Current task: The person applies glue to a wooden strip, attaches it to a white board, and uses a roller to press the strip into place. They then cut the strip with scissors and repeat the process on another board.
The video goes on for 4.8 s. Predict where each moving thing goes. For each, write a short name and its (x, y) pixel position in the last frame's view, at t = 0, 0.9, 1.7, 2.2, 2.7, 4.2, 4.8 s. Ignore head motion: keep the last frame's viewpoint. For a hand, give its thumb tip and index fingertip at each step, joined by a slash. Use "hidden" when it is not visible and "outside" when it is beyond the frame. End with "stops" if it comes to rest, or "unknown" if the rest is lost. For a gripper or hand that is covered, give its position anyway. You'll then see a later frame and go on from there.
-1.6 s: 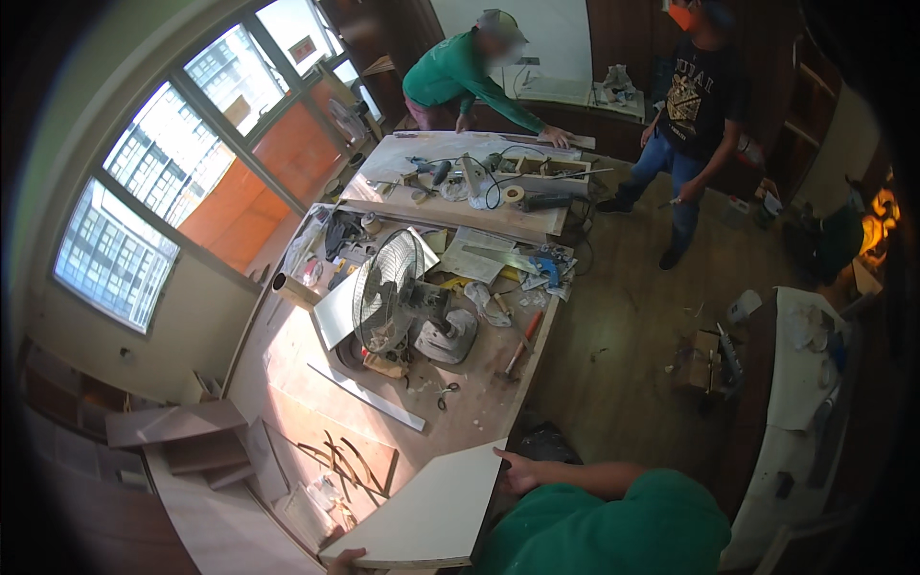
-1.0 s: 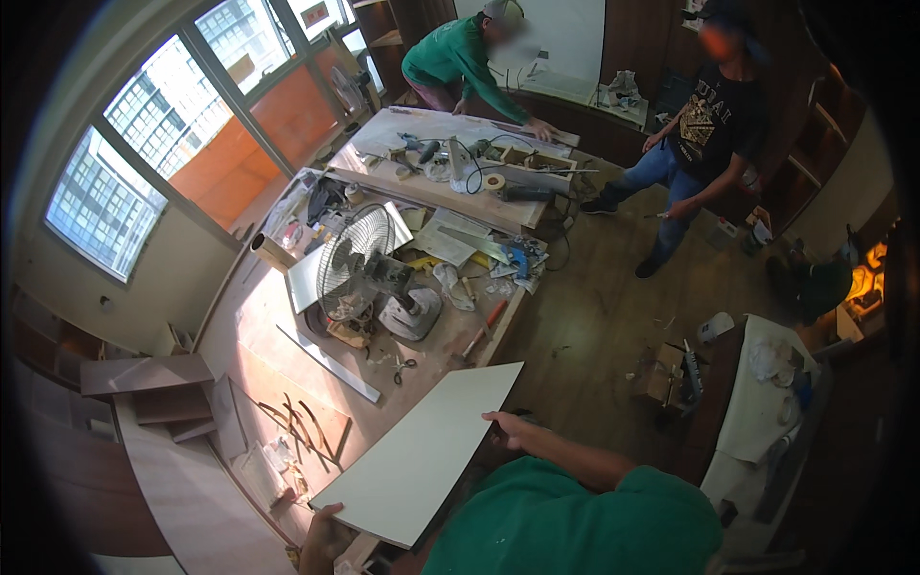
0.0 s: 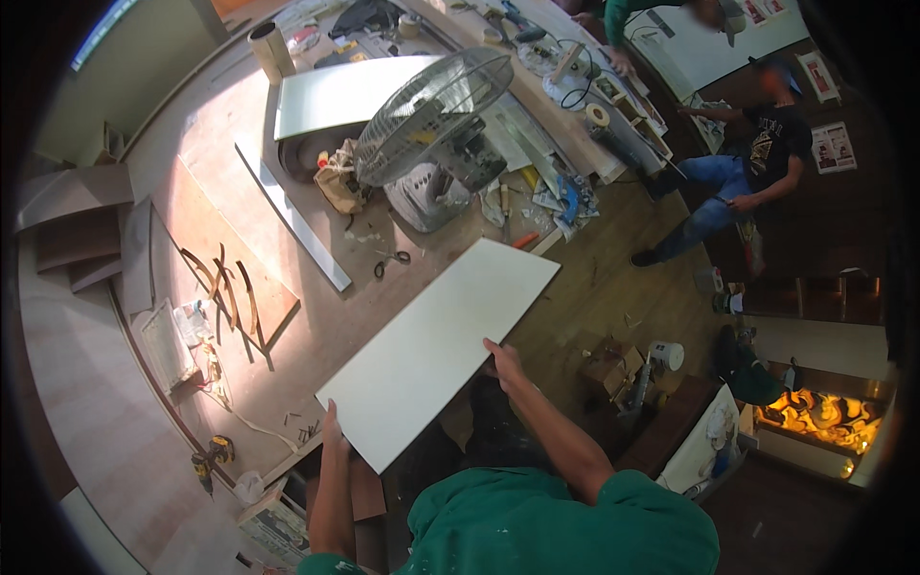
white rectangular board: (436, 349) (424, 329) stops
metal file with wooden handle: (505, 210) (505, 210) (505, 210) (505, 210) (507, 219) (516, 231) (520, 231)
left hand: (332, 397)/(346, 390) (340, 367)/(332, 372) (341, 376)/(335, 390) (447, 456)/(462, 465) (431, 353)/(438, 358) (452, 337)/(428, 321) (406, 397)/(393, 398)
right hand: (485, 339)/(486, 347) (448, 347)/(452, 352) (469, 347)/(477, 351) (537, 300)/(543, 301) (502, 243)/(513, 242) (528, 251)/(529, 244) (438, 248)/(439, 244)

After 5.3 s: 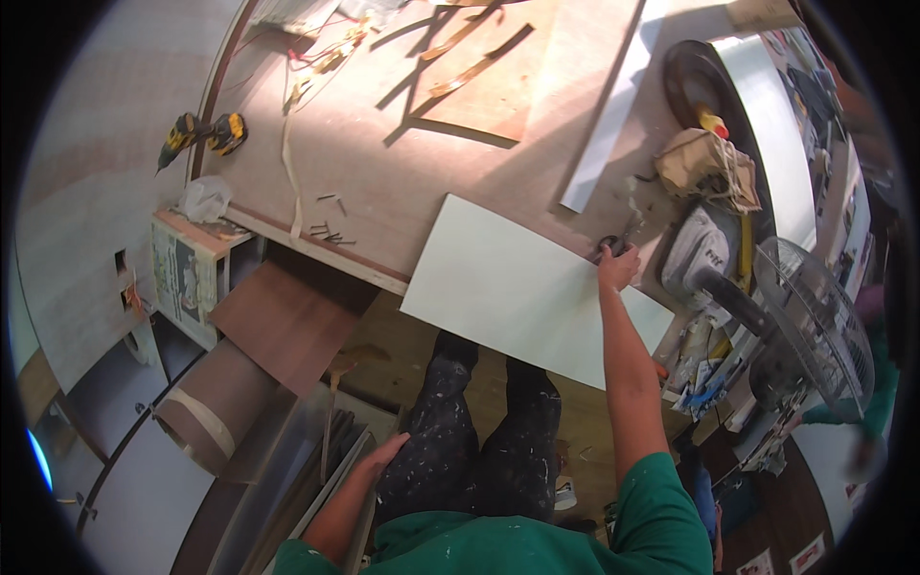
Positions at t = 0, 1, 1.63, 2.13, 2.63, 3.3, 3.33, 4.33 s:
white rectangular board: (532, 295) (532, 295) (539, 292) (531, 293) (550, 310) (550, 308) (549, 307) (587, 332)
black-handled scissors: (621, 239) (594, 404) (599, 392) (593, 390) (614, 406) (615, 393) (613, 392) (640, 456)
left hand: (412, 434)/(421, 441) (576, 364)/(569, 339) (606, 298)/(606, 259) (601, 283)/(589, 253) (626, 312)/(621, 281) (611, 363)/(616, 334) (611, 363)/(616, 336) (617, 389)/(624, 367)
right hand: (607, 247)/(627, 246) (569, 403)/(569, 394) (589, 380)/(585, 380) (590, 373)/(577, 372) (610, 393)/(600, 379) (612, 379)/(606, 366) (611, 377)/(604, 366) (637, 435)/(633, 419)

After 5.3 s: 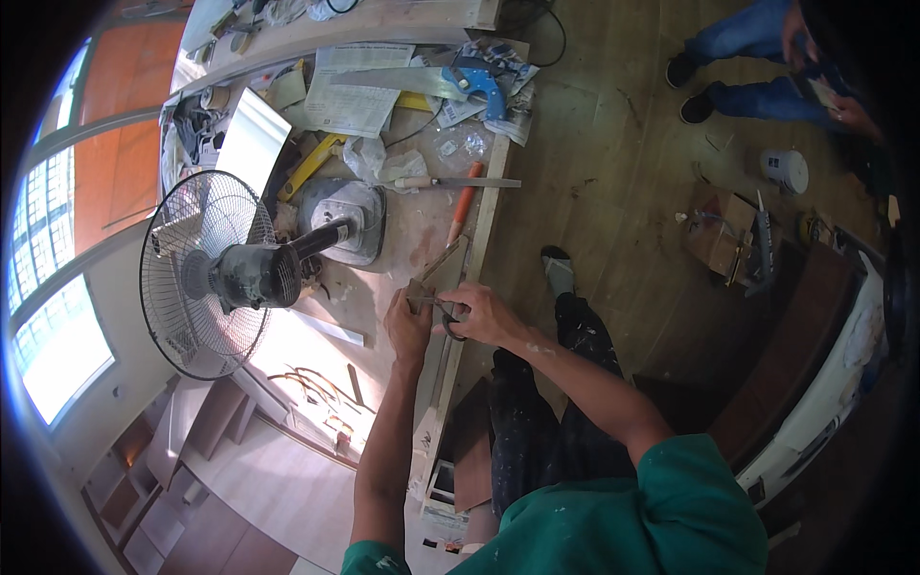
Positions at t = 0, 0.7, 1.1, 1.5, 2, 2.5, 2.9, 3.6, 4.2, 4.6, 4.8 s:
white rectangular board: (424, 323) (426, 317) (427, 314) (429, 313) (428, 310) (424, 311) (433, 307) (412, 394) (417, 395) (404, 411) (381, 456)
black-handled scissors: (444, 309) (448, 305) (453, 307) (455, 304) (451, 299) (484, 308) (455, 302) (405, 373) (414, 371) (405, 376) (390, 404)
left hand: (426, 295)/(419, 290) (435, 304)/(426, 296) (438, 303)/(426, 294) (438, 299)/(427, 295) (439, 295)/(426, 296) (439, 291)/(423, 281) (443, 293)/(428, 281) (421, 402)/(403, 396) (418, 430)/(397, 432) (407, 436)/(402, 438) (375, 483)/(367, 487)
right hand: (441, 332)/(443, 297) (451, 326)/(447, 294) (450, 326)/(448, 294) (452, 323)/(454, 294) (454, 315)/(455, 293) (465, 323)/(468, 296) (450, 325)/(460, 299) (424, 375)/(393, 366) (413, 364)/(407, 367) (407, 373)/(398, 373) (392, 403)/(379, 399)

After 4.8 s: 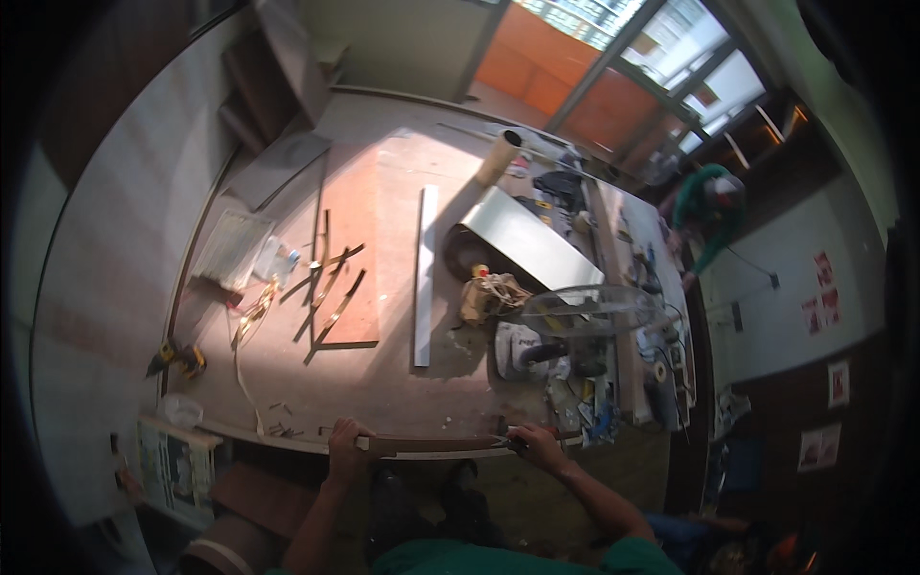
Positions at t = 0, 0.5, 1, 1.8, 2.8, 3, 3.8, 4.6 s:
white rectangular board: (438, 447) (546, 434) (510, 414) (540, 435) (568, 466) (572, 472) (577, 480) (573, 479)
black-handled scissors: (510, 444) (546, 461) (525, 442) (540, 467) (623, 519) (623, 523) (613, 504) (608, 509)
left hand: (392, 449)/(369, 437) (568, 441)/(567, 412) (534, 438)/(528, 412) (566, 454)/(568, 450) (607, 482)/(604, 466) (606, 484)/(603, 470) (600, 490)/(597, 478) (596, 491)/(596, 479)
right hand: (511, 445)/(510, 434) (534, 456)/(544, 438) (512, 446)/(523, 426) (525, 467)/(535, 450) (632, 519)/(609, 506) (634, 524)/(613, 518) (618, 506)/(607, 498) (618, 511)/(597, 505)

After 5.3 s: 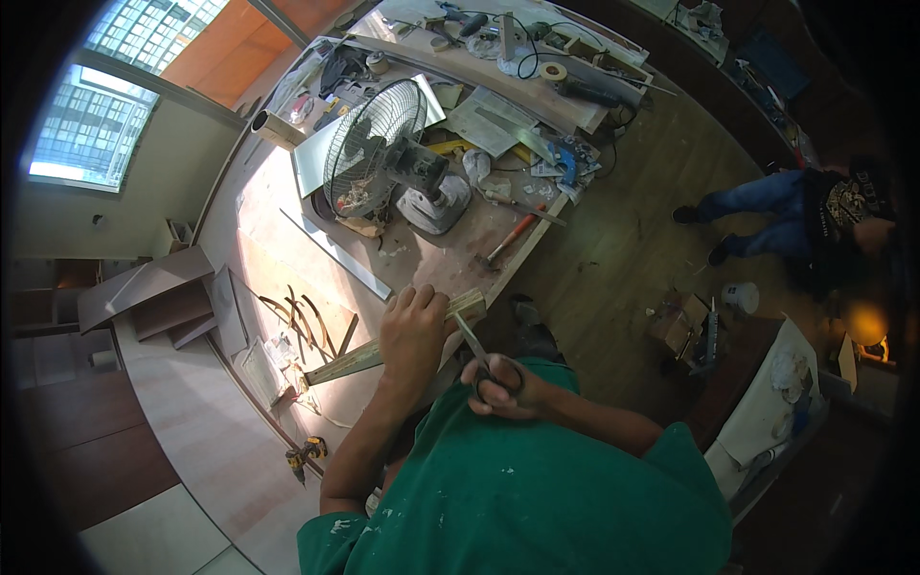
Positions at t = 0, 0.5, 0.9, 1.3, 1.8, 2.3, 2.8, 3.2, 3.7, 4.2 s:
white rectangular board: (388, 349) (393, 345) (407, 350) (405, 337) (461, 287) (447, 283) (426, 281) (428, 305) (446, 303) (454, 302)
black-handled scissors: (480, 356) (527, 297) (526, 287) (517, 289) (577, 281) (540, 310) (520, 317) (490, 331) (480, 307) (478, 318)
left hand: (464, 319)/(440, 313) (468, 310)/(443, 305) (487, 322)/(464, 300) (362, 371)/(324, 339) (431, 312)/(409, 318) (423, 308)/(394, 320) (416, 301)/(391, 310) (439, 292)/(415, 294) (458, 294)/(445, 282) (462, 308)/(454, 290)
right hand: (505, 357)/(467, 382) (494, 309)/(497, 264) (502, 309)/(491, 272) (497, 310)/(485, 271) (541, 295)/(557, 246) (517, 336)/(521, 280) (512, 352)/(514, 280) (478, 361)/(484, 306) (470, 336)/(488, 293) (473, 346)/(485, 301)

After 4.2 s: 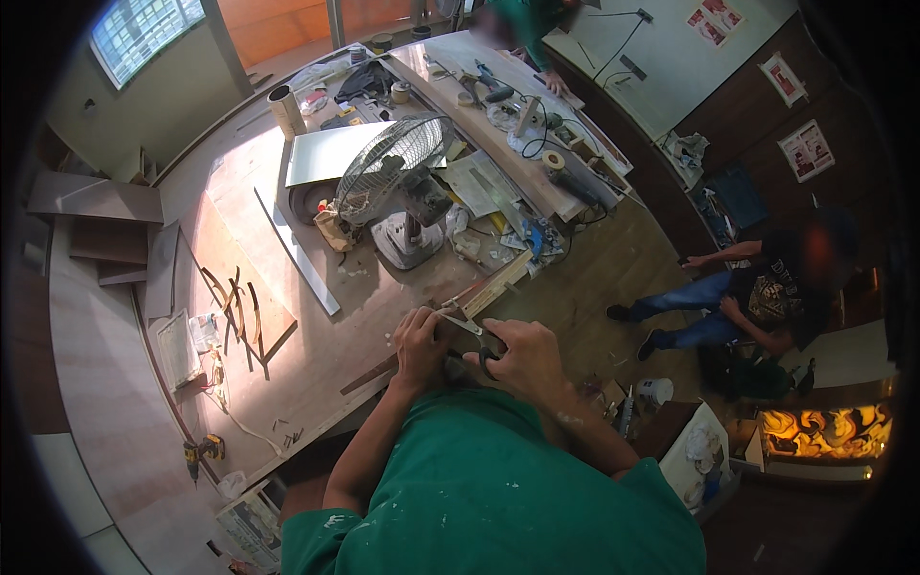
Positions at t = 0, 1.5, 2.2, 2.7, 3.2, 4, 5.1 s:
white rectangular board: (443, 323) (443, 324) (442, 327) (445, 321) (409, 351) (356, 370) (298, 362)
black-handled scissors: (479, 336) (489, 337) (494, 336) (529, 322) (454, 331) (501, 260) (527, 369)
left hand: (448, 331)/(448, 312) (459, 327)/(453, 312) (460, 329)/(455, 312) (451, 328)/(449, 314) (433, 349)/(420, 328) (322, 389)/(338, 383) (302, 340)/(257, 333)
right hand: (468, 361)/(488, 324) (480, 357)/(494, 322) (491, 351)/(505, 337) (503, 338)/(521, 283) (474, 337)/(448, 317) (448, 330)/(465, 249) (519, 371)/(518, 376)

